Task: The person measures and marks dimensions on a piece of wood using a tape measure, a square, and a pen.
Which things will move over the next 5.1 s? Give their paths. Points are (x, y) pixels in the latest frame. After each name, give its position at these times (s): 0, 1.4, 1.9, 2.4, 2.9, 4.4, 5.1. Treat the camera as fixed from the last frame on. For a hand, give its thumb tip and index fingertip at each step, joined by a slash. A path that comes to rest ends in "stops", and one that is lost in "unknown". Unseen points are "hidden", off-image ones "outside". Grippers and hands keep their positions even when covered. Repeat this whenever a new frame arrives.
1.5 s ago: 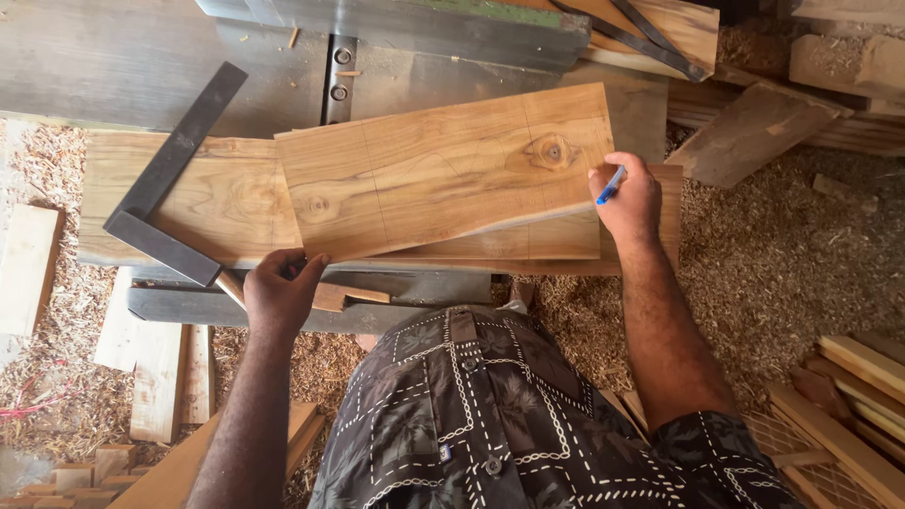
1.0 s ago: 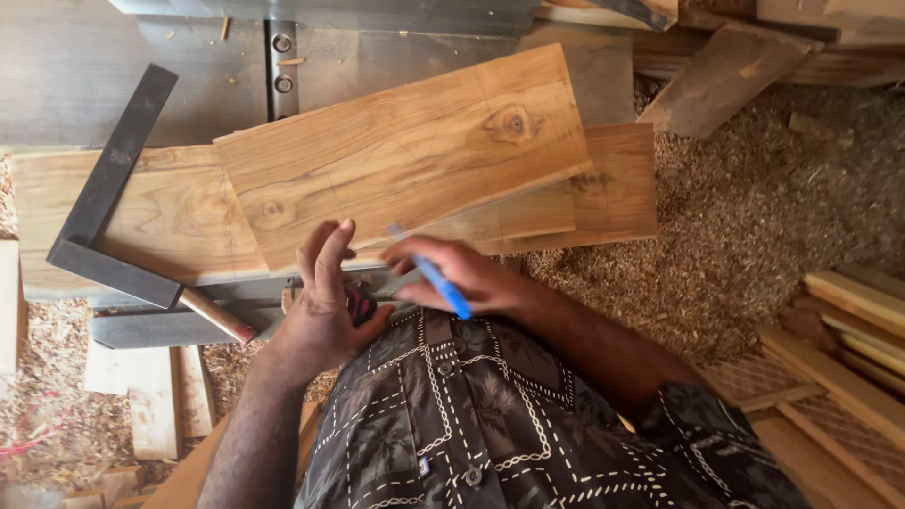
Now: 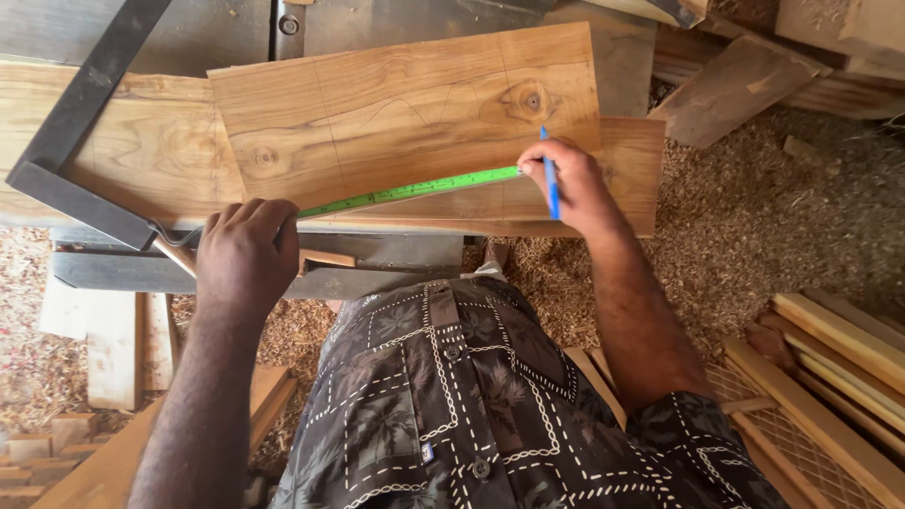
blue ballpoint pen: (549, 175) (543, 167) (575, 175) (553, 179) (559, 171) (561, 168) (597, 156)
right hand: (524, 167)/(524, 164) (518, 156)/(519, 155) (542, 157)/(539, 135) (523, 163)/(519, 149) (523, 154)/(521, 145) (524, 154)/(524, 141) (555, 141)/(550, 122)

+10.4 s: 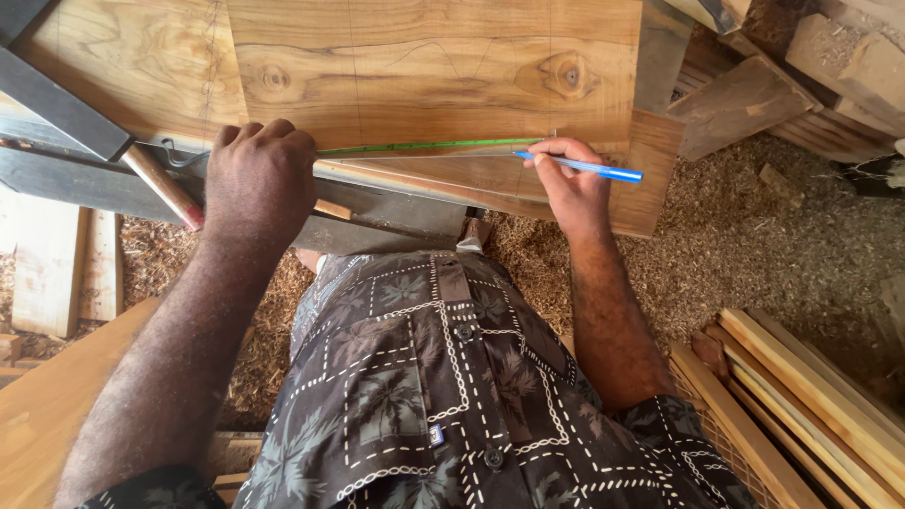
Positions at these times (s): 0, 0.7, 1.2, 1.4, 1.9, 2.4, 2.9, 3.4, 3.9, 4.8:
blue ballpoint pen: (578, 165) (492, 181) (477, 209) (485, 212) (548, 197) (514, 195) (510, 191) (474, 178) (468, 172) (468, 172)
right hand: (540, 158)/(535, 153) (454, 173)/(452, 164) (445, 205)/(440, 197) (451, 207)/(446, 198) (520, 185)/(513, 177) (484, 182)/(476, 177) (477, 179)/(470, 174) (441, 171)/(438, 158) stops

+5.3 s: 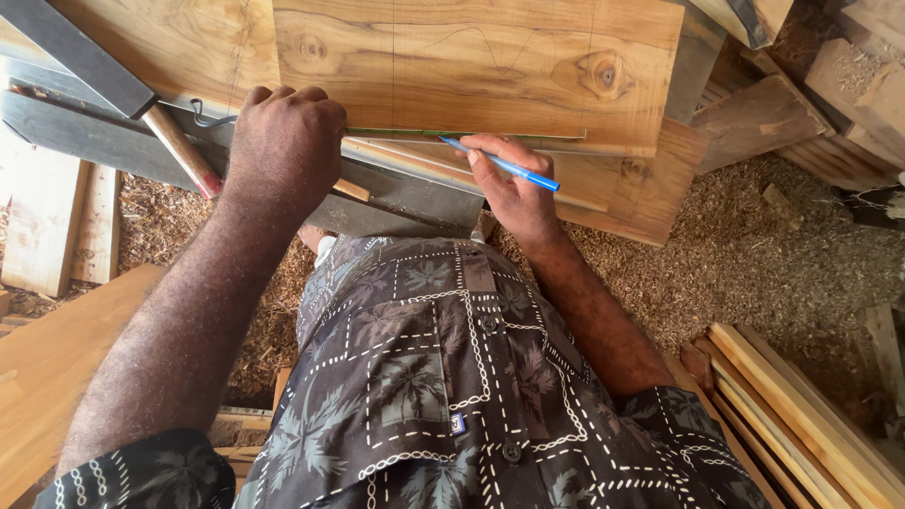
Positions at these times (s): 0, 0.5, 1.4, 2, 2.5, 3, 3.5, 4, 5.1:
blue ballpoint pen: (499, 163) (502, 162) (501, 160) (500, 162) (499, 162) (498, 163) (498, 163) (499, 204) (546, 175)
black and pink tape measure with green blade: (427, 133) (428, 132) (427, 132) (427, 134) (425, 134) (425, 134) (424, 133) (433, 132) (293, 234)
left hand: (326, 129)/(328, 139) (327, 130)/(329, 137) (327, 127)/(330, 138) (327, 129)/(330, 141) (328, 129)/(330, 139) (326, 127)/(330, 140) (328, 129)/(328, 140) (327, 125)/(329, 137) (242, 174)/(269, 158)
right hand: (474, 153)/(467, 139) (473, 151)/(466, 139) (474, 151)/(467, 140) (474, 152)/(468, 140) (474, 152)/(470, 140) (472, 152)/(468, 140) (471, 151)/(468, 139) (470, 204)/(461, 196) (525, 166)/(523, 149)

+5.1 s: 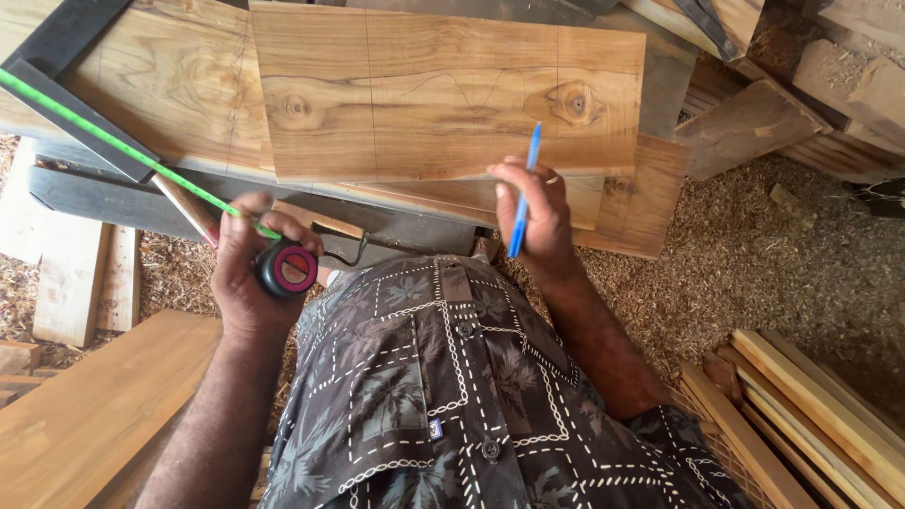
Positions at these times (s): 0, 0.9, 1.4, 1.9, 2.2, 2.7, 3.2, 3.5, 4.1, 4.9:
blue ballpoint pen: (525, 191) (556, 181) (492, 187) (461, 197) (460, 196) (459, 179) (519, 180) (536, 198) (529, 179) (481, 158)
black and pink tape measure with green blade: (287, 267) (320, 286) (327, 266) (335, 267) (334, 267) (335, 265) (342, 261) (349, 262) (340, 260) (333, 264)
left hand: (236, 217)/(260, 200) (299, 285)/(269, 195) (322, 273)/(255, 175) (336, 268)/(274, 173) (337, 271)/(277, 174) (334, 271)/(281, 175) (344, 271)/(293, 172) (348, 270)/(301, 169) (369, 281)/(314, 182) (371, 284)/(313, 187)
right hand: (504, 183)/(498, 168) (529, 174)/(527, 155) (469, 189)/(460, 170) (445, 199)/(433, 190) (444, 198)/(435, 195) (452, 182)/(435, 170) (510, 174)/(503, 172) (529, 194)/(523, 189) (491, 189)/(514, 172) (424, 184)/(482, 134)

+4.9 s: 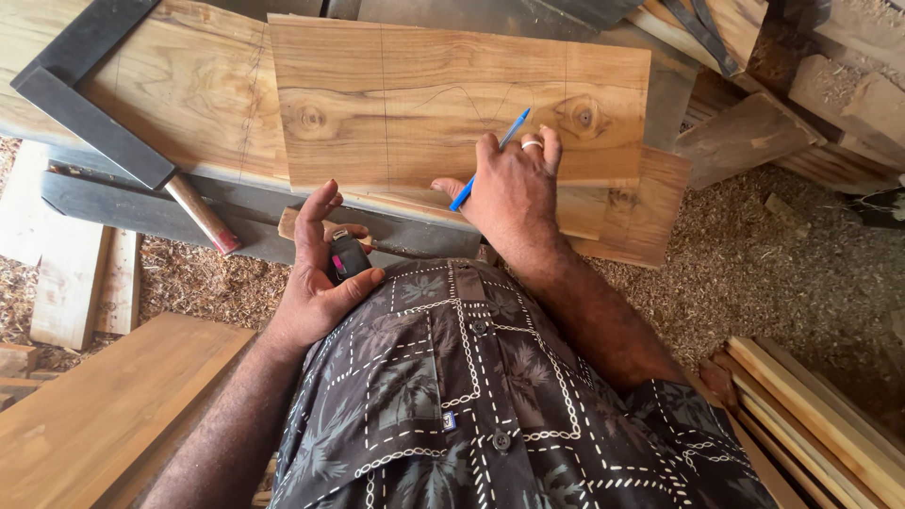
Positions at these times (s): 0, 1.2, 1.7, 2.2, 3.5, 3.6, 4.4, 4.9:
knotted wooden board with pen markings: (458, 109) (458, 109) (465, 108) (460, 113) (443, 122) (442, 125) (459, 128) (478, 148)
blue ballpoint pen: (491, 160) (428, 127) (631, 83) (632, 96) (617, 176) (603, 173) (580, 158) (599, 175)
black and pink tape measure with green blade: (346, 259) (336, 263) (343, 246) (346, 222) (371, 260) (373, 259) (524, 286) hidden
left hand: (383, 279)/(329, 183) (367, 282)/(319, 190) (369, 240)/(374, 235) (376, 214)/(375, 206) (372, 224)/(368, 216) (363, 229)/(368, 223) (512, 267)/(506, 261) (535, 220)/(526, 228)
right hand: (435, 184)/(493, 137) (440, 167)/(422, 134) (582, 102)/(618, 55) (578, 115)/(613, 86) (575, 177)/(598, 160) (560, 188)/(584, 162) (561, 187)/(565, 157) (578, 199)/(581, 175)

